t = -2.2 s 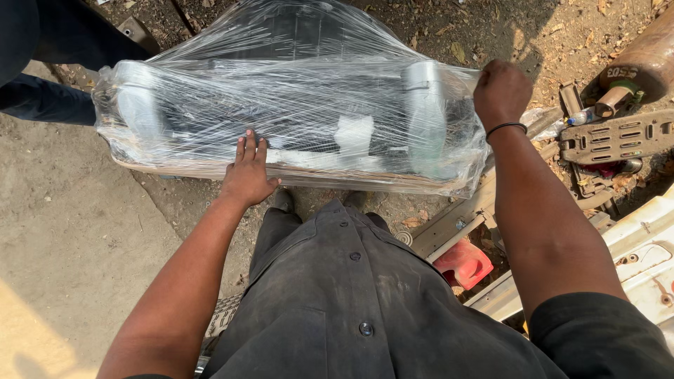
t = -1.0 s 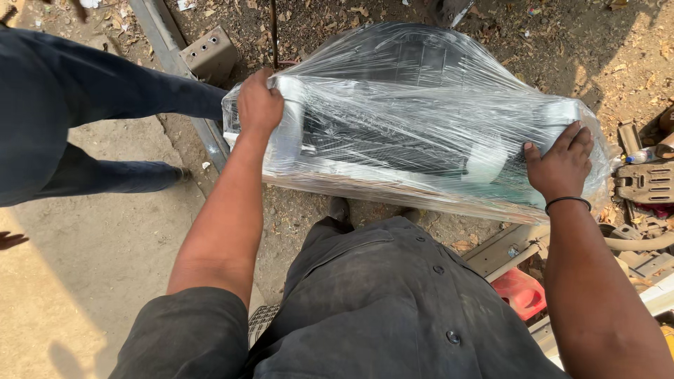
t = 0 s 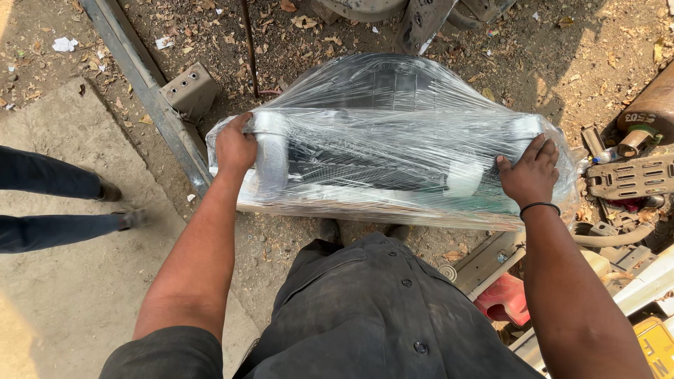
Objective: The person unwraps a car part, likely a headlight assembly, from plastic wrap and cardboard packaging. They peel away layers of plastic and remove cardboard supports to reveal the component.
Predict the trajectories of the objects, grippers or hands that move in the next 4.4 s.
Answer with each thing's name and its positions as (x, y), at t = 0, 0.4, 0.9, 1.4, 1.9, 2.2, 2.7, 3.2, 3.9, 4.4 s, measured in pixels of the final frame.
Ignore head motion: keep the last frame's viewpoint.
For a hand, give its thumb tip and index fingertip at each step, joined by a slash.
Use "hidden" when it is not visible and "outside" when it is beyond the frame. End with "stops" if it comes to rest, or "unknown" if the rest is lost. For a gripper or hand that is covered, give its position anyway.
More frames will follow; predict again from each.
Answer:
black and silver radiator assembly: (390, 145) (390, 145) (408, 145) (409, 145) (406, 151) (406, 160) (397, 173) (373, 185) (348, 201) (358, 196)
clear plastic stretch wrap: (390, 145) (390, 145) (408, 145) (404, 144) (403, 151) (406, 159) (398, 172) (383, 180) (359, 196) (348, 204)
left hand: (245, 136)/(247, 114) (244, 134)/(246, 115) (247, 121)/(246, 117) (237, 96)/(240, 89) (261, 101)/(255, 94) (314, 140)/(289, 126) (314, 156)/(296, 144) (299, 198)/(271, 182) (290, 200)/(264, 185) (285, 177)/(261, 165)
right hand: (498, 158)/(544, 137) (500, 158)/(545, 138) (394, 176)/(407, 146) (399, 186)/(404, 150) (390, 162)/(404, 141) (343, 154)/(350, 131) (330, 157)/(338, 155) (268, 173)/(278, 167) (264, 149)/(269, 158) (340, 218)/(363, 237)

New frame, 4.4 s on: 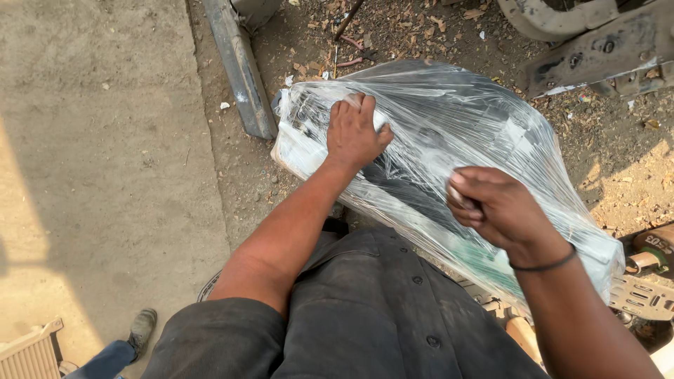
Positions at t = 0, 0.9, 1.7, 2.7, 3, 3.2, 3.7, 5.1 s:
black and silver radiator assembly: (448, 174) (476, 175) (485, 170) (466, 171) (468, 164) (467, 158) (473, 162) (450, 156)
clear plastic stretch wrap: (448, 174) (468, 172) (479, 169) (453, 168) (462, 159) (462, 159) (466, 160) (440, 155)
left hand: (385, 127)/(370, 106) (394, 108)/(380, 89) (452, 125)/(453, 119) (451, 91)/(453, 76) (404, 223)/(414, 186) (395, 225)/(408, 189) (393, 224)/(405, 183) (390, 221)/(406, 184)
right hand: (458, 175)/(471, 202) (552, 278)/(566, 275) (481, 209)/(502, 188) (480, 226)/(493, 211) (520, 253)/(525, 247) (512, 281)/(524, 269) (518, 276)/(520, 276) (450, 271)/(459, 257)

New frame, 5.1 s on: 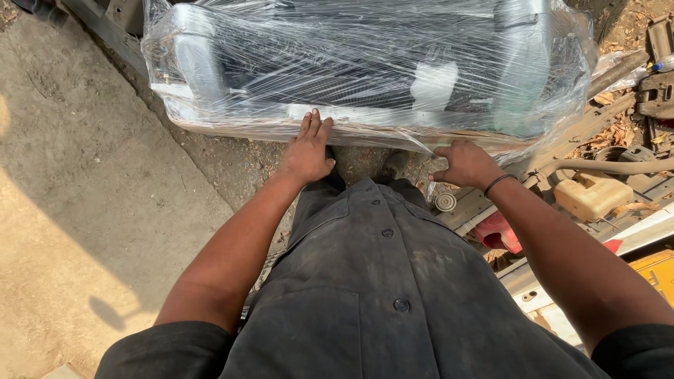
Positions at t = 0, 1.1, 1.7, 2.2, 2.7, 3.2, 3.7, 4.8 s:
black and silver radiator assembly: (358, 58) (359, 55) (374, 57) (368, 57) (370, 66) (377, 66) (376, 64) (307, 67)
clear plastic stretch wrap: (358, 61) (362, 55) (371, 58) (367, 58) (347, 74) (354, 75) (354, 71) (307, 67)
left hand: (331, 164)/(327, 117) (359, 145)/(377, 127) (362, 147)/(361, 147) (324, 147)/(325, 145) (272, 151)/(278, 152) (279, 167)/(281, 161) (241, 140)/(251, 134) (232, 103)/(222, 105)
right hand: (430, 179)/(438, 158) (409, 159)/(421, 160) (373, 133)/(372, 113) (368, 143)/(371, 108) (370, 143)/(377, 111) (371, 135)/(382, 109) (361, 132)/(376, 109) (260, 105)/(247, 41)

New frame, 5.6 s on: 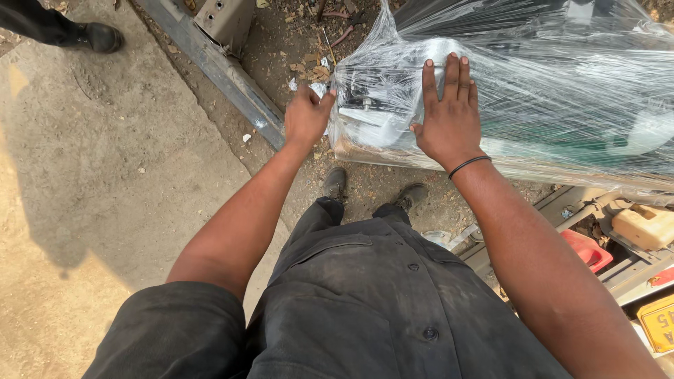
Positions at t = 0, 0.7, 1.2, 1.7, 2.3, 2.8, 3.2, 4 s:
black and silver radiator assembly: (511, 89) (564, 96) (568, 86) (560, 80) (549, 81) (552, 91) (544, 90) (551, 83)
clear plastic stretch wrap: (511, 89) (560, 99) (560, 93) (560, 80) (548, 83) (555, 86) (551, 89) (568, 81)
left hand: (331, 98)/(315, 109) (335, 85)/(339, 82) (315, 53)/(318, 50) outside (367, 105)/(355, 108) (377, 139)/(368, 146) (369, 171)/(353, 172) (381, 118)/(382, 107)
right hand: (413, 125)/(431, 64) (416, 94)/(441, 61) (417, 99)/(438, 72) (418, 96)/(439, 69) (428, 90)/(448, 62) (427, 89)/(448, 65) (431, 75)/(451, 53) (432, 68)/(451, 49)

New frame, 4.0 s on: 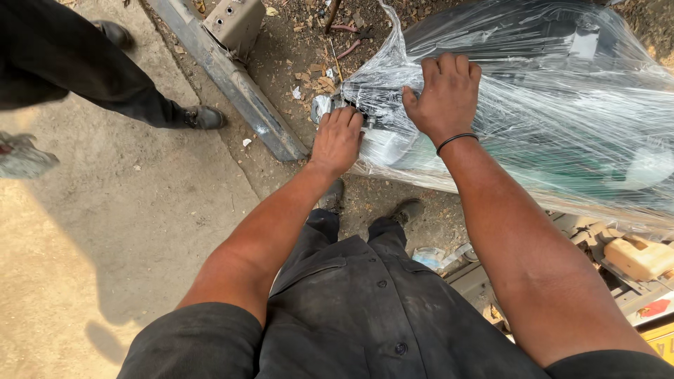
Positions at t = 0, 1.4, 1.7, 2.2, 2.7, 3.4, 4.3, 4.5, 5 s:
black and silver radiator assembly: (521, 114) (499, 96) (509, 118) (517, 114) (509, 103) (498, 110) (509, 132) (511, 140) (510, 139)
clear plastic stretch wrap: (521, 114) (499, 98) (507, 129) (519, 123) (515, 110) (498, 120) (518, 138) (528, 147) (544, 147)
left hand: (356, 133)/(358, 122) (398, 264)/(391, 254) (380, 193)/(371, 158) (367, 145)/(352, 133) (383, 173)/(376, 174) (397, 199)/(384, 179) (379, 129)/(379, 52) stops
right hand: (405, 89)/(425, 71) (404, 48)/(426, 33) (423, 67)/(448, 33) (363, 131)/(398, 57) (348, 124)/(379, 50) (366, 130)/(370, 60) (433, 100)/(443, 106) (450, 101)/(459, 107) (481, 106)/(493, 110)

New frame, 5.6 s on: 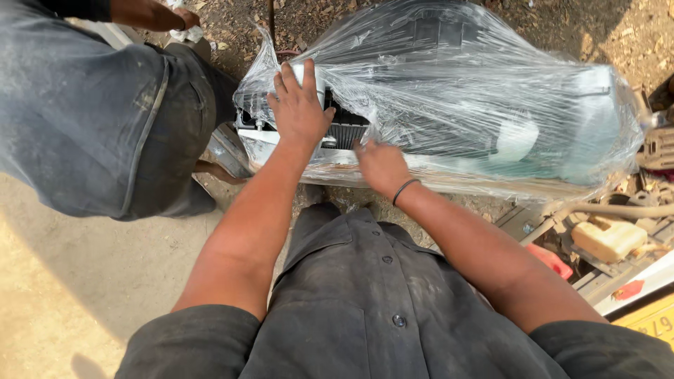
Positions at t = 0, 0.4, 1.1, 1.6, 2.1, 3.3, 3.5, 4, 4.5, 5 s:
black and silver radiator assembly: (434, 107) (434, 116) (406, 103) (407, 94) (427, 98) (401, 122) (399, 124) (390, 138) (402, 128) (401, 122)
clear plastic stretch wrap: (448, 107) (444, 116) (428, 90) (423, 79) (438, 101) (413, 122) (409, 125) (397, 139) (408, 130) (407, 125)
left hand: (329, 114)/(304, 60) (342, 116)/(327, 66) (313, 98)/(295, 45) (310, 101)/(292, 47) (316, 105)/(296, 51) (297, 149)/(288, 148) (294, 150)/(284, 151) (295, 159)/(293, 158) (353, 141)/(329, 143) (368, 140)/(346, 143)
right hand: (366, 161)/(363, 153) (390, 188)/(398, 188) (446, 98)/(467, 98) (401, 114)/(396, 98) (418, 150)/(454, 130) (370, 187)/(376, 188) (366, 190)/(370, 190) (322, 172)/(320, 173) (319, 156)/(313, 159) (323, 152)/(318, 157)

